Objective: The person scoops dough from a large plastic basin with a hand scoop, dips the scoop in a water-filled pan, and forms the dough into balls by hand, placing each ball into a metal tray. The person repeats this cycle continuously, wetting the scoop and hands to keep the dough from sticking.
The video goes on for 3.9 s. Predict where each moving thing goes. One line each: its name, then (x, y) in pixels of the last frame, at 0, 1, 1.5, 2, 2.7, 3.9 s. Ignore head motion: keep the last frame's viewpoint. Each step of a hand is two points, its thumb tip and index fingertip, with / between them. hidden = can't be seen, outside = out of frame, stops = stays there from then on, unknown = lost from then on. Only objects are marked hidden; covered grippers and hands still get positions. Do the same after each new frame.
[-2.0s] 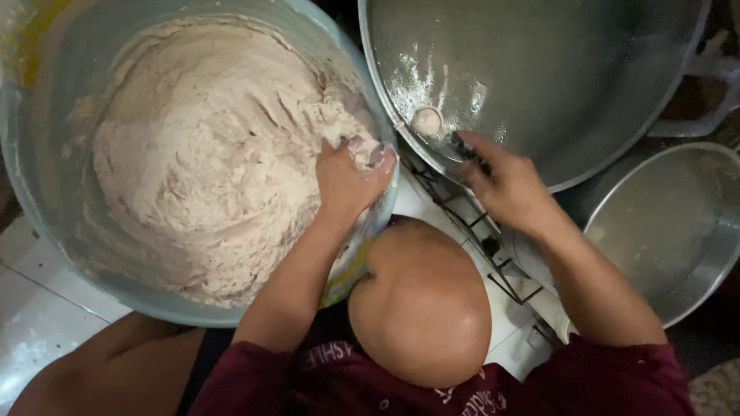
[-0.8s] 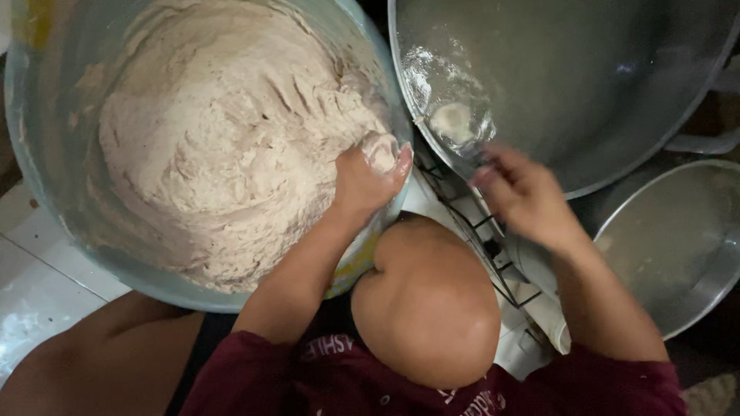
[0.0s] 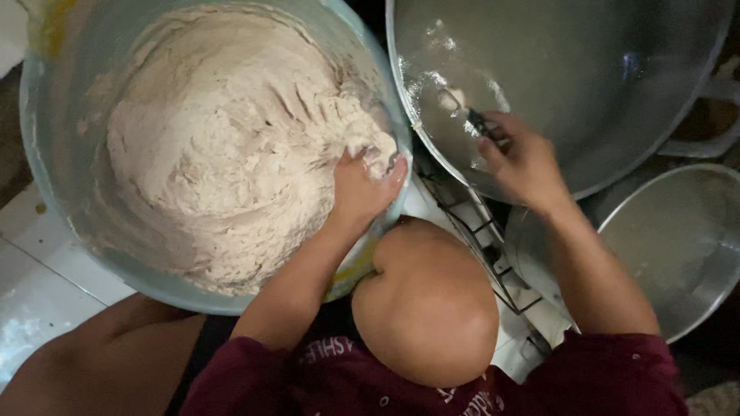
small white scoop with dark handle: (469, 114) (523, 105) (499, 112) (503, 120) (507, 128) (439, 158)
left hand: (403, 159)/(391, 152) (298, 69)/(268, 79) (371, 132)/(361, 125) (245, 129)/(197, 91) (370, 130)/(337, 118) (372, 142)/(372, 138)
right hand: (484, 143)/(487, 115) (530, 136)/(536, 112) (513, 142)/(511, 107) (295, 369)/(184, 298) (519, 157)/(524, 125) (457, 185)/(455, 151)

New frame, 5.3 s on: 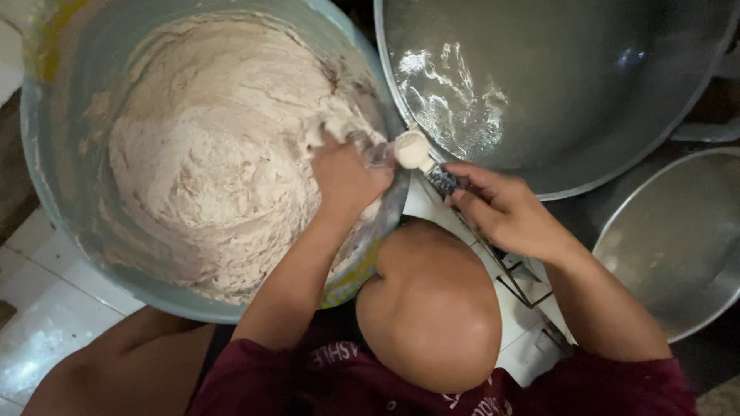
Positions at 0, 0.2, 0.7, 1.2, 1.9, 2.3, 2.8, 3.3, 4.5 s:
small white scoop with dark handle: (431, 169) (453, 154) (421, 173) (479, 141) (436, 176) (498, 134) (424, 184) (471, 104) (432, 148)
left hand: (390, 158)/(371, 150) (389, 147)/(382, 141) (404, 164)/(391, 157) (396, 155)/(384, 150) (398, 173)/(382, 160) (405, 160)/(387, 163) (408, 178)/(395, 164) (376, 213)/(337, 187) (398, 149)/(383, 139)
right hand: (462, 199)/(446, 171) (475, 184)/(463, 154) (440, 199)/(436, 166) (499, 171)/(498, 135) (462, 204)/(446, 176) (508, 165)/(507, 134) (447, 207)/(430, 186) (479, 130)/(481, 96) (456, 177)/(444, 140)

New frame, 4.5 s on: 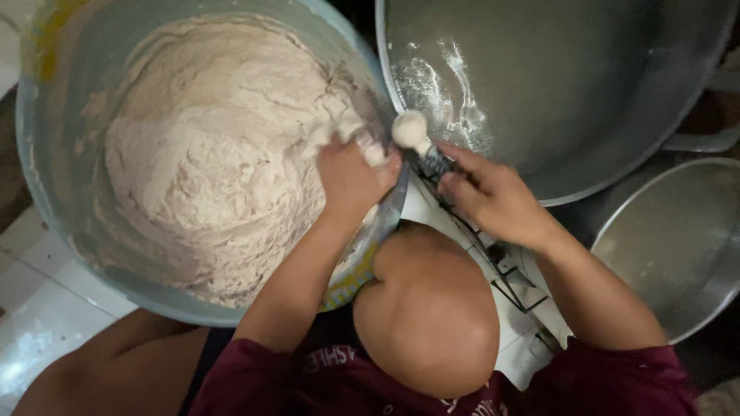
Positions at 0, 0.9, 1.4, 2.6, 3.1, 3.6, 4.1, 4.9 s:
small white scoop with dark handle: (429, 153) (419, 156) (451, 129) (439, 52) (424, 145) (437, 115) (419, 150) (455, 105)
left hand: (396, 153)/(381, 143) (398, 154)/(379, 144) (391, 147)/(380, 151) (389, 121)/(364, 92) (394, 139)/(376, 130) (385, 138)/(373, 131) (395, 140)/(381, 138) (392, 137)/(381, 145)
right hand: (453, 182)/(442, 145) (442, 185)/(430, 154) (466, 163)/(467, 129) (442, 81)/(454, 54) (450, 172)/(444, 147) (456, 146)/(452, 113) (443, 177)/(436, 147) (471, 139)/(471, 107)

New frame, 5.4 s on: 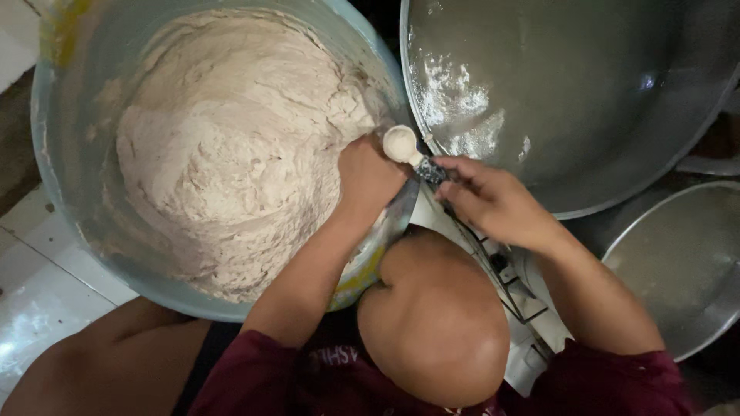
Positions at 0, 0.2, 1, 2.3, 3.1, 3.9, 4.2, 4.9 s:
small white scoop with dark handle: (421, 164) (453, 116) (418, 170) (415, 167) (426, 167) (481, 156) (428, 184) (560, 114)
left hand: (404, 157)/(392, 144) (400, 155)/(387, 141) (408, 157)/(397, 140) (404, 145)/(398, 137) (407, 156)/(395, 146) (411, 154)/(398, 157) (417, 169)/(409, 162) (270, 1)/outside
right hand: (448, 191)/(435, 162) (464, 148)/(463, 110) (441, 194)/(426, 169) (441, 198)/(431, 169) (446, 197)/(445, 165) (497, 185)/(489, 158) (451, 210)/(444, 182) (566, 150)/(572, 116)

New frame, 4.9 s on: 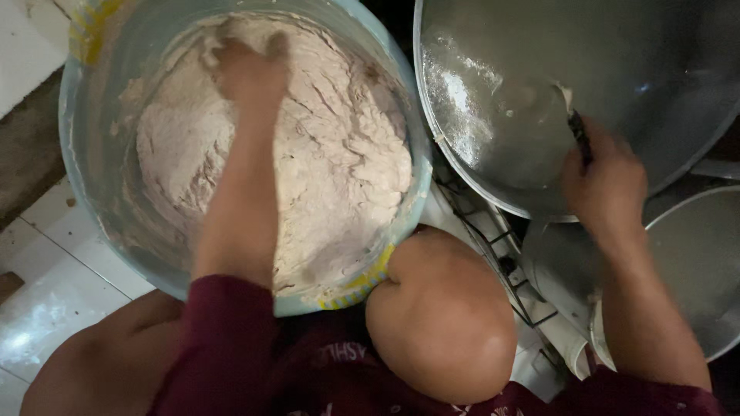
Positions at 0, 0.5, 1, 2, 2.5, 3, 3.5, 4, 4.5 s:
small white scoop with dark handle: (572, 117) (508, 143) (437, 191) (437, 193) (499, 126) (518, 137) (452, 181) (497, 162) (452, 187)
left hand: (286, 4)/(199, 1) (414, 143)/(405, 143) (420, 176)/(416, 160) (425, 178)/(418, 164) (397, 167)/(375, 141) (420, 153)/(406, 153) (420, 169)/(409, 152) (421, 161)/(408, 159) (411, 166)/(406, 151)
right hand: (578, 152)/(584, 119) (521, 177)/(524, 149) (462, 221)/(453, 187) (458, 222)/(449, 188) (506, 158)/(515, 123) (529, 175)/(527, 157) (480, 207)/(466, 189) (509, 191)/(504, 170) (476, 214)/(462, 192)

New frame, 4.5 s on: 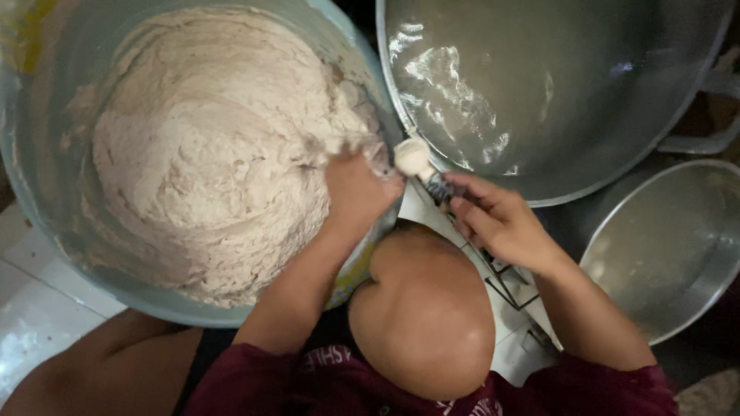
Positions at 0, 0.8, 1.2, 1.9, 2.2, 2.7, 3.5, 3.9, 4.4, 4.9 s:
small white scoop with dark handle: (431, 178) (425, 175) (427, 177) (509, 117) (433, 162) (418, 184) (526, 118) (451, 150) (410, 182) (430, 170)
left hand: (389, 160)/(383, 145) (402, 166)/(385, 153) (391, 154)/(363, 133) (395, 146)/(381, 151) (406, 159)/(388, 148) (383, 151)/(359, 138) (386, 67)/(337, 27) (394, 148)/(377, 154) (395, 166)/(384, 146) (340, 125)/(336, 110)
right hand: (456, 204)/(441, 183) (448, 206)/(438, 174) (454, 199)/(439, 177) (515, 158)/(517, 130) (453, 198)/(451, 167) (439, 212)/(429, 184) (526, 152)/(532, 123) (468, 180)/(466, 157) (437, 210)/(424, 185) (449, 200)/(443, 165)

